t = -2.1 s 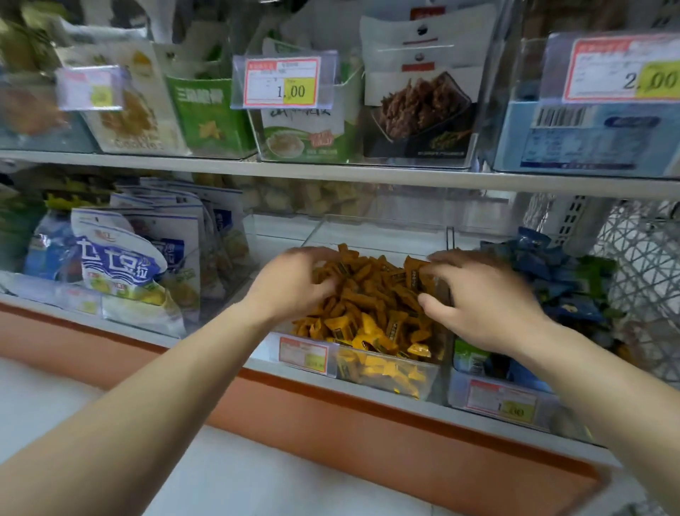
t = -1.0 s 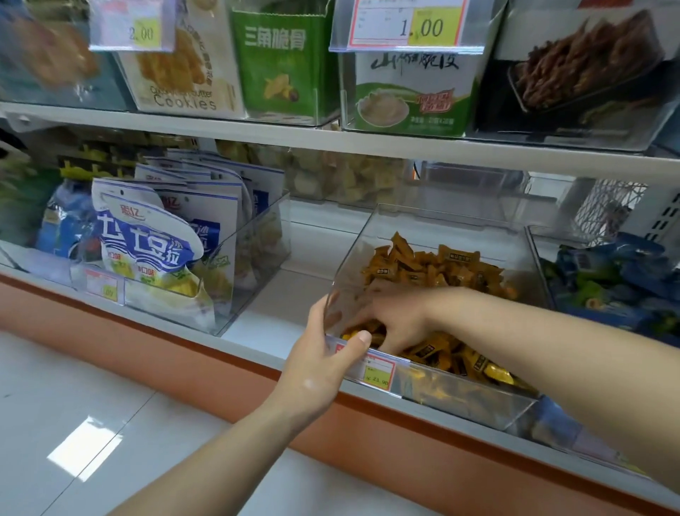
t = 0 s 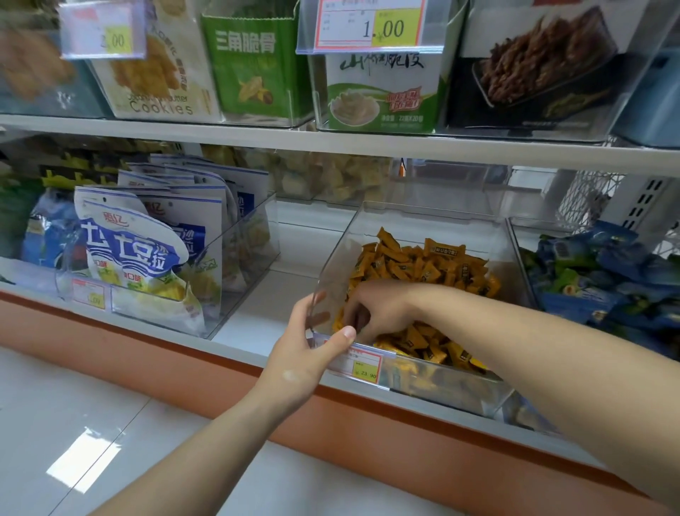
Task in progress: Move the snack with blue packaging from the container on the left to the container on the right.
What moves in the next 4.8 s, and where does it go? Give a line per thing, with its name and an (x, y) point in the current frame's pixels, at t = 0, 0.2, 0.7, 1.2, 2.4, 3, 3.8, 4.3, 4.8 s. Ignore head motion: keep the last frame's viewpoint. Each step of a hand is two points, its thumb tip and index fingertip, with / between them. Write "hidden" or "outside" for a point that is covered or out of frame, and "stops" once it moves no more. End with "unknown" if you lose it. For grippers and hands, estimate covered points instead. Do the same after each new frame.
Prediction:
blue and green snack packet: hidden (361, 291) (311, 290) (304, 303) (380, 270) (415, 262) hidden hidden hidden
left hand: (352, 331)/(327, 292) (335, 301)/(307, 260) (316, 296)/(307, 269) (310, 309)/(300, 281) (378, 270)/(366, 249) (411, 270)/(396, 239) (426, 328)/(417, 301) (355, 355)/(360, 334) (348, 353)/(353, 332)
right hand: (352, 341)/(346, 332) (359, 289)/(349, 272) (364, 382)/(360, 356) (347, 388)/(339, 324) (393, 235)/(390, 250) (445, 239)/(438, 235) (568, 254)/(570, 257) (370, 332)/(360, 347) (366, 382)/(359, 364)

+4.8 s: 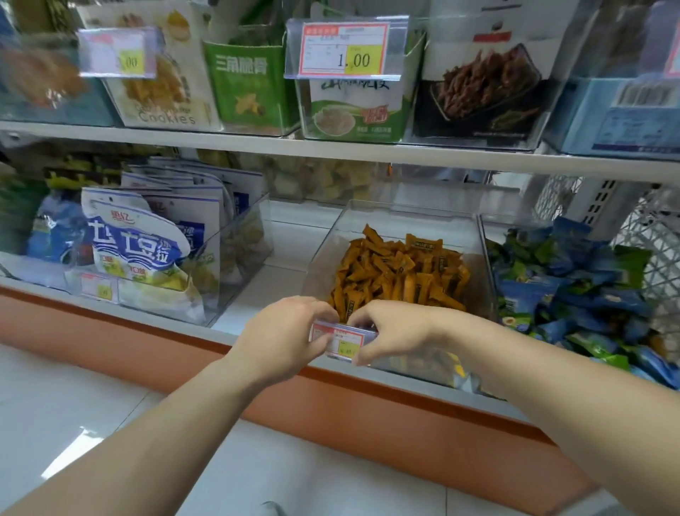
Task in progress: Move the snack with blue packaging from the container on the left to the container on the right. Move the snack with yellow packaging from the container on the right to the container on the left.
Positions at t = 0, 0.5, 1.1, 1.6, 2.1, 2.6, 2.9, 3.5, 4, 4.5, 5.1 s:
left hand: (334, 332)/(339, 315) (402, 320)/(401, 315) (475, 295)/(474, 273) (404, 289)/(397, 282) (422, 314)/(425, 292) (427, 289)/(429, 278) (521, 313)/(515, 298) (601, 385)/(596, 349) (593, 375)/(627, 350) (605, 402)/(593, 355) (572, 389)/(558, 355)
right hand: (350, 357)/(344, 342) (536, 240)/(510, 228) (486, 288)/(479, 247) (486, 288)/(478, 245) (486, 287)/(478, 244) (480, 284)/(473, 244) (584, 245)/(562, 241) (624, 392)/(623, 380) (636, 370)/(623, 343) (651, 351)/(633, 342) (589, 422)/(578, 372)

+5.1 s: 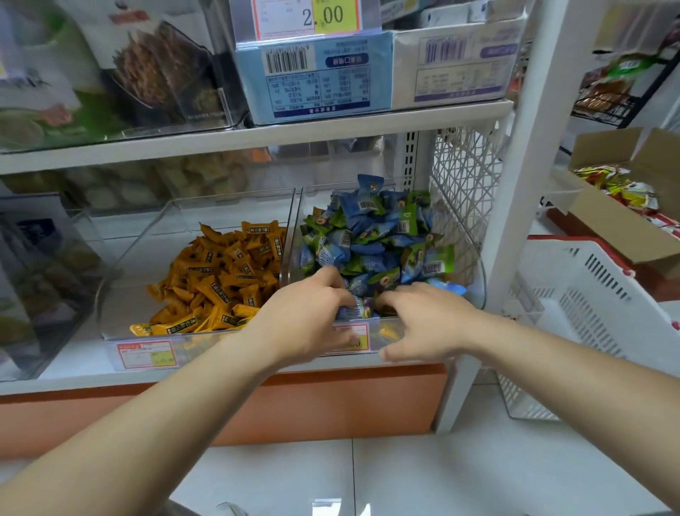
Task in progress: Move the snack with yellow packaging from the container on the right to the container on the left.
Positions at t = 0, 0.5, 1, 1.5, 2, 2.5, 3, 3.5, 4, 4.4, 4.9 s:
pair of yellow snack packets: hidden hidden (400, 306) (393, 264) (309, 251) hidden hidden hidden hidden hidden hidden
left hand: (360, 331)/(356, 304) (356, 337)/(360, 308) (361, 332)/(361, 310) (393, 281)/(391, 231) (334, 260)/(314, 232) (303, 312)/(278, 259) (318, 326)/(282, 256) (321, 320)/(283, 255) (312, 341)/(286, 257) stops
right hand: (379, 354)/(381, 312) (377, 356)/(373, 320) (386, 329)/(396, 317) (386, 273)/(394, 241) (328, 245)/(321, 232) (344, 320)/(332, 313) (308, 289)/(310, 262) (391, 241)/(382, 228) (314, 353)/(304, 291) (307, 358)/(306, 295) (294, 356)/(306, 293)

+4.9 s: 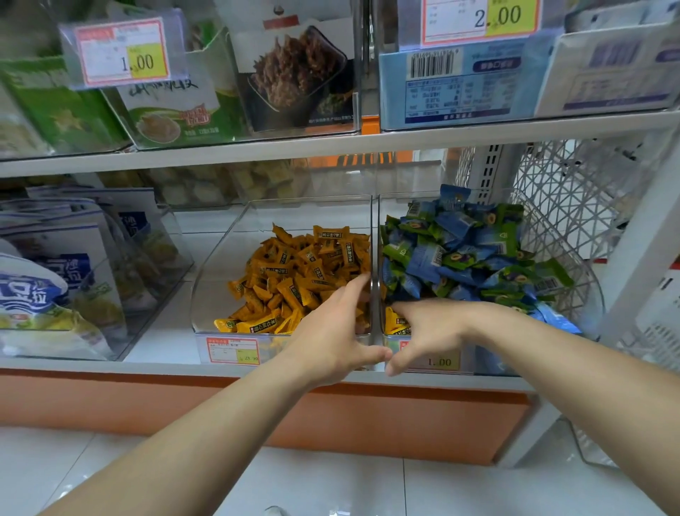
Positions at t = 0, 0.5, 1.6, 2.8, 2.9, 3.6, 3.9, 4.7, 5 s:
handful of yellow snack packets: (395, 321) (397, 319) (418, 277) (467, 239) (469, 246) (410, 237) (332, 228) hidden hidden
left hand: (397, 355)/(374, 265) (393, 345)/(373, 265) (390, 301)/(367, 248) (433, 317)/(408, 319) (426, 316)/(404, 321) (365, 251)/(377, 227) (320, 228)/(306, 227) (384, 339)/(371, 301) (384, 337)/(372, 297)
right hand: (379, 369)/(381, 303) (379, 358)/(379, 318) (391, 300)/(411, 295) (445, 260)/(455, 244) (449, 271)/(460, 249) (390, 247)/(391, 242) (313, 259)/(327, 237) (407, 321)/(390, 315) (395, 332)/(381, 325)

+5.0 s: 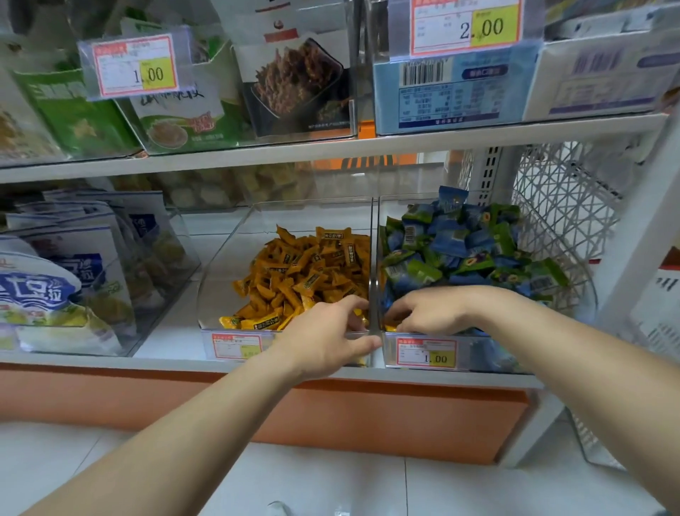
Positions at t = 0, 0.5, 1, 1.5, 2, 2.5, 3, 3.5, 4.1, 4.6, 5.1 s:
small bunch of yellow snack packets: hidden hidden (397, 312) (410, 284) (399, 264) hidden hidden hidden hidden hidden hidden
yellow snack packet: hidden hidden hidden hidden (436, 327) (436, 327) (401, 295) (364, 260) (352, 269) (382, 254) hidden
yellow snack packet: hidden hidden hidden hidden hidden (400, 328) (400, 328) (400, 328) (405, 327) (405, 266) hidden
left hand: (383, 334)/(371, 296) (382, 336)/(372, 297) (383, 338)/(373, 300) (395, 305)/(369, 245) (414, 272)/(404, 237) (328, 275)/(312, 243) (383, 311)/(374, 266) (371, 263)/(372, 250) (355, 272)/(352, 260) (398, 255)/(390, 246) (402, 274)/(395, 249)
right hand: (394, 329)/(381, 323) (379, 327)/(401, 341) (380, 325)/(388, 332) (395, 266)/(396, 265) (405, 228)/(395, 237) (418, 273)/(418, 258) (437, 324)/(428, 329) (403, 268)/(396, 271) (398, 312)/(398, 317) (398, 246)/(410, 248) (459, 331)/(460, 329)

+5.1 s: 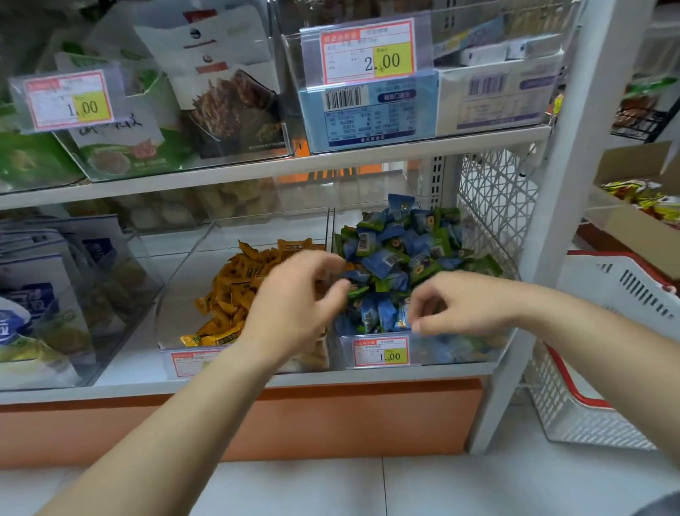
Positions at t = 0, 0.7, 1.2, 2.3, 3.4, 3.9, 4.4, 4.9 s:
pair of yellow snack packets: hidden hidden hidden hidden (409, 297) (416, 255) (371, 244) hidden
left hand: (349, 279)/(344, 256) (412, 362)/(420, 314) (405, 354)/(379, 329) (364, 356)/(338, 290) (402, 317)/(384, 258) (407, 272)/(399, 272) (375, 244)/(383, 241) (305, 252)/(283, 233)
right hand: (406, 328)/(408, 326) (444, 365)/(415, 338) (415, 362)/(400, 341) (399, 375)/(399, 349) (409, 296)/(396, 281) (416, 252)/(412, 243) (380, 261)/(388, 246) (445, 254)/(440, 242)

